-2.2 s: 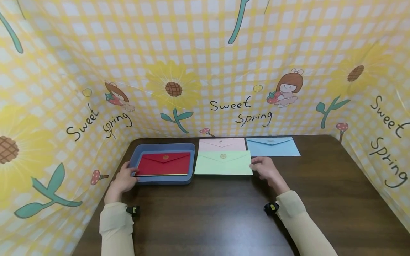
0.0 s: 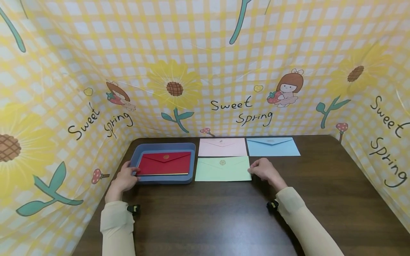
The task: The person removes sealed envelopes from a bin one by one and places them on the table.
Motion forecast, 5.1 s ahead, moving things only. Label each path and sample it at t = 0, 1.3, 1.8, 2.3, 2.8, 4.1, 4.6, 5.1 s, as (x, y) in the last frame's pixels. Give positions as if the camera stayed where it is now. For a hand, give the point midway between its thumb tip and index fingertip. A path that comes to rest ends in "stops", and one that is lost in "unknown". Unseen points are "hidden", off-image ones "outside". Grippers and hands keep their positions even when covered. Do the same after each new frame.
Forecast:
right hand: (242, 170) (242, 172) (243, 172) (243, 171) (242, 171) (230, 168) (210, 168) (197, 171)

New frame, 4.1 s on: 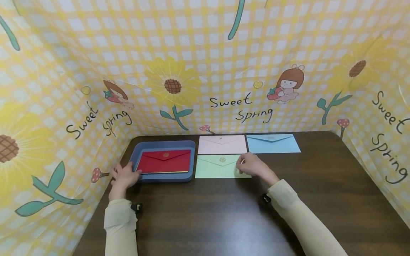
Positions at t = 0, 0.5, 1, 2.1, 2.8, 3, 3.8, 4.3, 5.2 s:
right hand: (230, 166) (210, 166) (197, 169) (177, 164) (177, 165) (177, 168) (177, 171) stops

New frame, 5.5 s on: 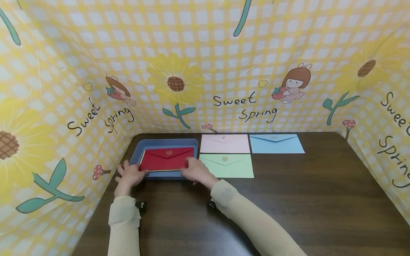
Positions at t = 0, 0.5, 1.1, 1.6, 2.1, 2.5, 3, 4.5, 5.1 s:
red envelope: (167, 159) (167, 159) (167, 158) (169, 157) (170, 158) (171, 156) (173, 156) (175, 157) (177, 157)
right hand: (176, 165) (177, 161) (181, 158) (183, 157) (185, 158) (188, 158) (189, 158) (193, 162) (196, 163)

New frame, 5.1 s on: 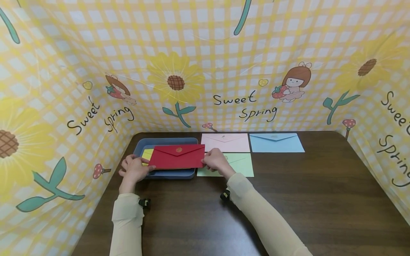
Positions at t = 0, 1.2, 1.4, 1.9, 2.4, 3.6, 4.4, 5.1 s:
red envelope: (177, 156) (184, 157) (185, 157) (188, 156) (192, 156) (204, 156) (211, 157) (216, 156)
right hand: (196, 162) (202, 160) (203, 160) (207, 160) (210, 160) (222, 161) (229, 161) (235, 160)

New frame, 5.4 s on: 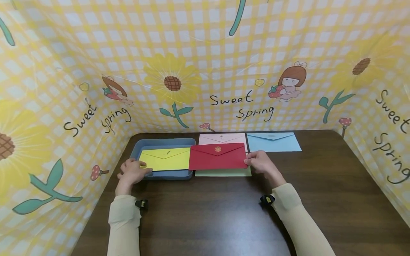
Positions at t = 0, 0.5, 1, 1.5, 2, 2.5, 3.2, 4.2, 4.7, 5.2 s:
red envelope: (218, 156) (222, 158) (227, 158) (232, 160) (238, 161) (244, 160) (254, 162) (271, 163) (279, 163) (282, 164)
right hand: (237, 160) (240, 161) (245, 163) (250, 163) (256, 165) (263, 165) (272, 167) (289, 169) (298, 170) (302, 170)

